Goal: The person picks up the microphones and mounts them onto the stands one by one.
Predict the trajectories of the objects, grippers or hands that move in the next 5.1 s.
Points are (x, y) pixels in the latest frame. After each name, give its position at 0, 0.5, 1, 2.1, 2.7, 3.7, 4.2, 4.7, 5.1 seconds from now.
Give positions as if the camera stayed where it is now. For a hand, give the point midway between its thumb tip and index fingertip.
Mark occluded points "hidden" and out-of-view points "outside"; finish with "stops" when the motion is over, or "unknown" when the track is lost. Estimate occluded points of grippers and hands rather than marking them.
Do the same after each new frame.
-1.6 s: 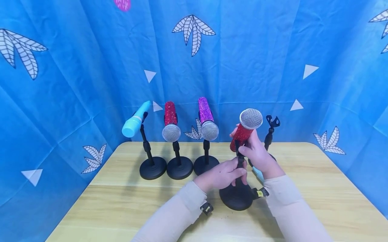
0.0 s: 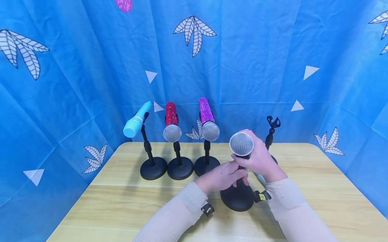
red glitter microphone: (242, 145) (244, 151) (242, 154) (241, 152) stops
left hand: (245, 176) (245, 177) (245, 177) (243, 167) (241, 167) (241, 160) (239, 159) (240, 160) (240, 162)

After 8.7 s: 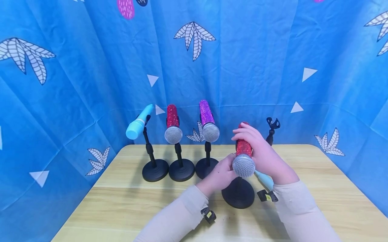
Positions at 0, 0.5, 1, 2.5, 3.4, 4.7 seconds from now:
red glitter microphone: (244, 149) (245, 149) (247, 142) stops
left hand: (242, 163) (243, 165) (242, 171) (243, 167) (241, 164) (243, 167)
right hand: (232, 150) (235, 152) (235, 142) stops

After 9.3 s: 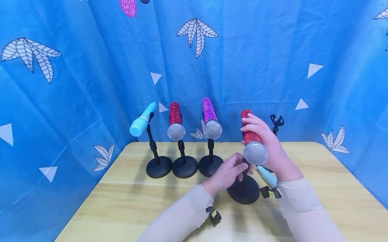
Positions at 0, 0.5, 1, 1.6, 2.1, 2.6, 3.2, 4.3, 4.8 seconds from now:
red glitter microphone: (252, 136) (248, 126) (245, 119) stops
black microphone stand: (245, 176) (243, 165) (242, 156) (242, 156) (244, 152) stops
light blue microphone: (271, 179) (271, 179) (271, 179) (271, 179) (271, 179) (283, 200) (296, 147) (343, 129) (333, 132)
black microphone stand: (275, 132) (275, 132) (275, 132) (275, 132) (275, 132) (275, 132) (275, 132) (275, 132) (275, 147)
left hand: (247, 164) (244, 153) (242, 145) (241, 143) (242, 145) (253, 156) (252, 155) (269, 135) (274, 133)
right hand: (240, 138) (238, 129) (235, 120) (255, 127) (269, 173) (267, 188) (279, 157) (316, 138) (312, 140)

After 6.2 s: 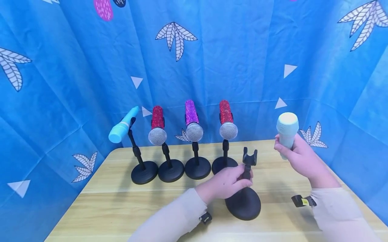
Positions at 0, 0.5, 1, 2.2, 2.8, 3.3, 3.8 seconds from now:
light blue microphone: (287, 135) (264, 140) (248, 143) (247, 142) (248, 145) (247, 163) (243, 168)
black microphone stand: (246, 188) (243, 191) (242, 192) (242, 192) (242, 192) (241, 193) (239, 202)
left hand: (250, 180) (248, 184) (247, 184) (247, 183) (247, 184) (246, 183) (242, 179)
right hand: (274, 142) (253, 148) (238, 153) (234, 159) stops

